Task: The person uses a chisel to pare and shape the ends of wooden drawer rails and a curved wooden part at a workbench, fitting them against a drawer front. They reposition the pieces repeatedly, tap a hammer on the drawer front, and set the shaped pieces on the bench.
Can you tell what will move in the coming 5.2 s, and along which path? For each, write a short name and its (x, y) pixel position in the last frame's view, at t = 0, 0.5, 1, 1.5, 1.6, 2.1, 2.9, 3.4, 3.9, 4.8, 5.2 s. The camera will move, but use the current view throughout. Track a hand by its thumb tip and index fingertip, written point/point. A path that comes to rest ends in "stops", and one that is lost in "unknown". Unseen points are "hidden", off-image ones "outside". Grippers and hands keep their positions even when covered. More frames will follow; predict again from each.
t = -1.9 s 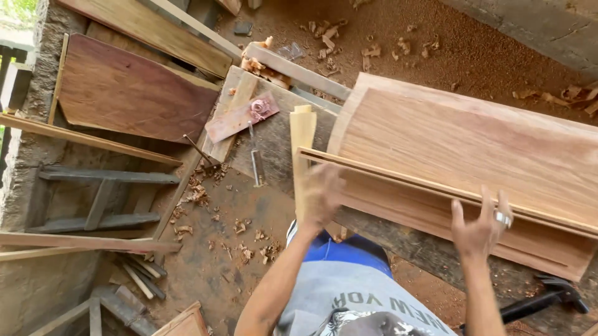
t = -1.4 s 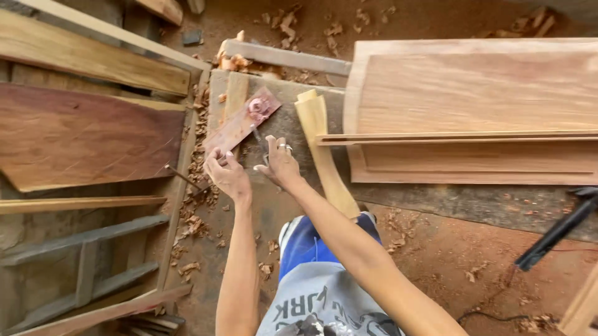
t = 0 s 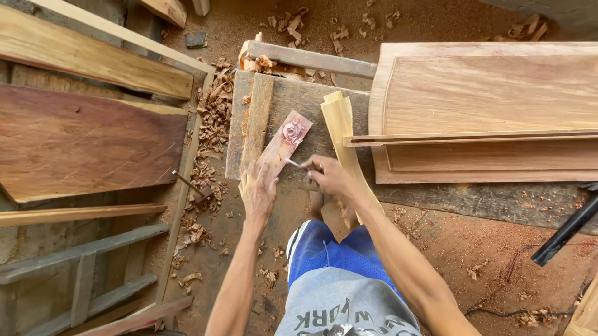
chisel: (306, 168) (437, 279) (432, 175) (424, 131) (445, 140) (339, 313) (312, 326) (320, 285) (327, 174) (308, 228) (308, 275)
curved pale wooden rail: (349, 156) (350, 156) (338, 185) (307, 219) (248, 243) (130, 265) (79, 265) (89, 241) (223, 188) (163, 196) (109, 223)
long grooved wooden strip: (475, 138) (475, 138) (504, 139) (518, 130) (529, 133) (471, 152) stops
left hand: (277, 181)/(266, 163) (364, 181)/(338, 186) (344, 201)/(334, 201) (342, 262)/(321, 242) (300, 263)/(302, 234) (155, 263)/(186, 240) (109, 267)/(137, 241) (124, 244)/(158, 226) (251, 199)/(250, 197) (186, 193)/(202, 184) (139, 216)/(161, 199)
right hand: (314, 172)/(309, 166) (426, 256)/(423, 250) (418, 173)/(437, 150) (415, 142)/(425, 127) (430, 148)/(437, 128) (339, 297)/(333, 286) (300, 307)/(287, 300) (310, 269)/(295, 261) (310, 162)/(308, 157) (307, 222)/(301, 211) (298, 256)/(280, 243)

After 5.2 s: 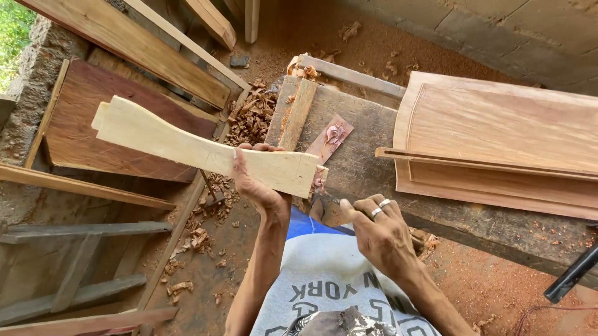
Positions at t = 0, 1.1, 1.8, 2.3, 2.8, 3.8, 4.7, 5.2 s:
chisel: (374, 222) (377, 188) (351, 154) (357, 160) (367, 183) (408, 166) (358, 156) (354, 154)
curved pale wooden rail: (210, 152) (215, 125) (304, 153) (287, 150) (220, 138) (224, 136) (301, 157) (297, 159)
left hand: (233, 153)/(249, 146) (239, 134)/(229, 125) (317, 170)/(310, 161) (308, 158)/(303, 154) (234, 127)/(252, 126) (247, 132)/(263, 132) (321, 165)/(318, 167) (316, 167)/(314, 170)
right hand: (355, 216)/(345, 199) (371, 195)/(368, 185) (351, 154)/(349, 150) (353, 162)/(349, 157) (359, 187)/(356, 175) (377, 156)/(374, 155) (356, 156)/(354, 152) (350, 156)/(346, 151)

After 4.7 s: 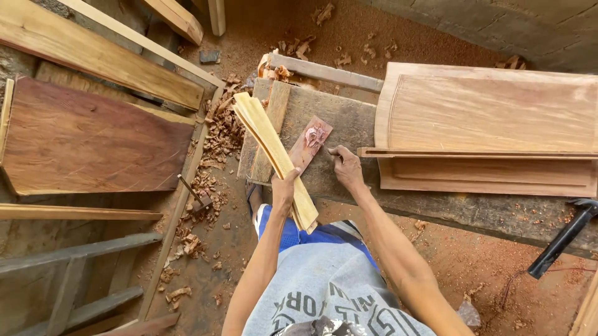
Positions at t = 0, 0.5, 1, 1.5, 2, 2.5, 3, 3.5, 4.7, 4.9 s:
chisel: (335, 155) (331, 153) (344, 203) (374, 217) (365, 201) (339, 215) (345, 211) (340, 170) (338, 154) (356, 162)
curved pale wooden rail: (277, 161) (273, 163) (210, 163) (189, 172) (180, 177) (191, 179) (178, 177) (142, 129) (247, 197) (228, 195)
left hand: (298, 169)/(296, 170) (293, 170)/(292, 172) (236, 154)/(244, 154) (212, 160)/(224, 158) (209, 167)/(219, 162) (206, 168)/(217, 163) (205, 165)/(217, 160) (217, 158)/(186, 134) (268, 210)/(262, 185) (266, 202)/(256, 172)
right hand: (333, 155)/(330, 152) (327, 155)/(322, 151) (339, 206)/(334, 196) (352, 222)/(336, 214) (346, 207)/(329, 202) (333, 217)/(327, 212) (343, 216)/(332, 209) (341, 172)/(339, 166) (334, 158)/(330, 155) (353, 170)/(346, 163)

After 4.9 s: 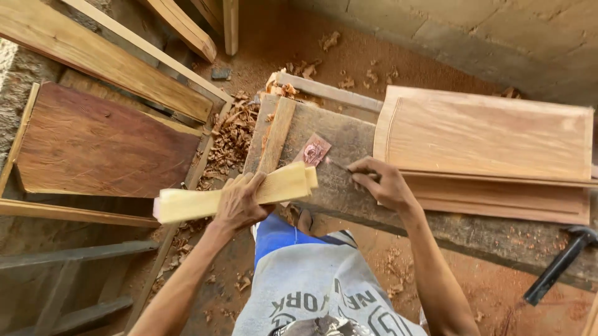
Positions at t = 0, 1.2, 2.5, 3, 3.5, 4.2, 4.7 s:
chisel: (358, 172) (389, 205) (349, 213) (363, 232) (372, 225) (374, 211) (369, 240)
curved pale wooden rail: (235, 198) (217, 209) (205, 207) (189, 206) (195, 209) (188, 208) (189, 208)
left hand: (271, 207)/(263, 178) (269, 224)/(257, 193) (254, 215)/(256, 178) (248, 210)/(259, 181) (251, 217)/(261, 187) (251, 214)/(258, 188) (248, 208)/(259, 183)
right hand: (354, 179)/(348, 172) (368, 216)/(344, 213) (344, 221)/(336, 212) (341, 233)/(325, 220) (354, 239)/(328, 228) (363, 211)/(342, 198) (346, 246)/(330, 239)

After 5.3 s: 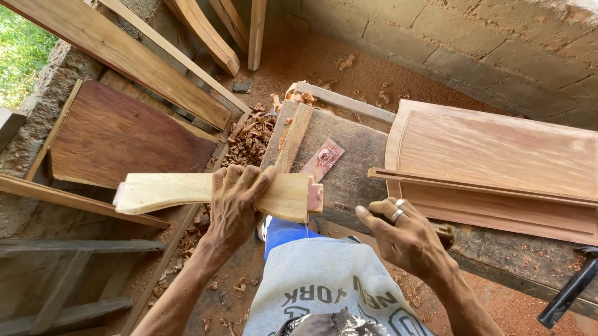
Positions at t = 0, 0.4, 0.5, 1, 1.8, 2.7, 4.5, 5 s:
chisel: (392, 221) (401, 198) (368, 189) (340, 191) (381, 201) (406, 264) outside (507, 260)
curved pale wooden rail: (218, 190) (228, 207) (236, 224) (241, 244) (229, 246) (282, 141) (308, 127) (308, 127)
straight wooden rail with tenons: hidden hidden hidden hidden hidden hidden outside (459, 221)
left hand: (268, 203)/(275, 170) (265, 209)/(277, 179) (277, 220)/(275, 184) (283, 235)/(281, 231) (286, 240)/(289, 229) (314, 134)/(327, 120) (402, 250)/(405, 236) (495, 255)/(483, 237)
right hand: (372, 226)/(356, 211) (368, 195)/(360, 187) (362, 195)/(357, 184) (336, 198)/(327, 190) (361, 212)/(340, 206) (400, 264)/(404, 253) outside (494, 267)/(497, 241)

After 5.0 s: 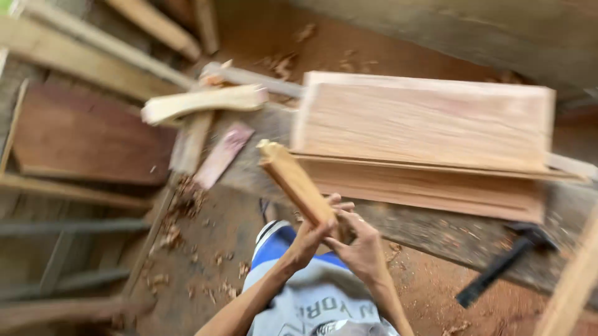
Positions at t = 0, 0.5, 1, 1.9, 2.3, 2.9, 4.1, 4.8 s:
chisel: (344, 229) (228, 160) (239, 156) (131, 200) (121, 214) (130, 209) (143, 216) (227, 172)
straight wooden rail with tenons: (299, 189) (177, 178) (201, 178) (20, 177) outside (2, 187) outside (30, 187)
left hand: (330, 224)/(336, 205) (186, 185)/(185, 175) (204, 186)/(205, 176) outside/(24, 162) outside outside/(2, 172) outside/(5, 178) (30, 184)/(47, 178)
right hand: (325, 237)/(339, 209) (227, 162)/(230, 155) (231, 151)/(231, 148) (130, 208)/(125, 196) (122, 216)/(102, 201) (132, 214)/(96, 207) (139, 217)/(127, 209) (220, 172)/(221, 165)

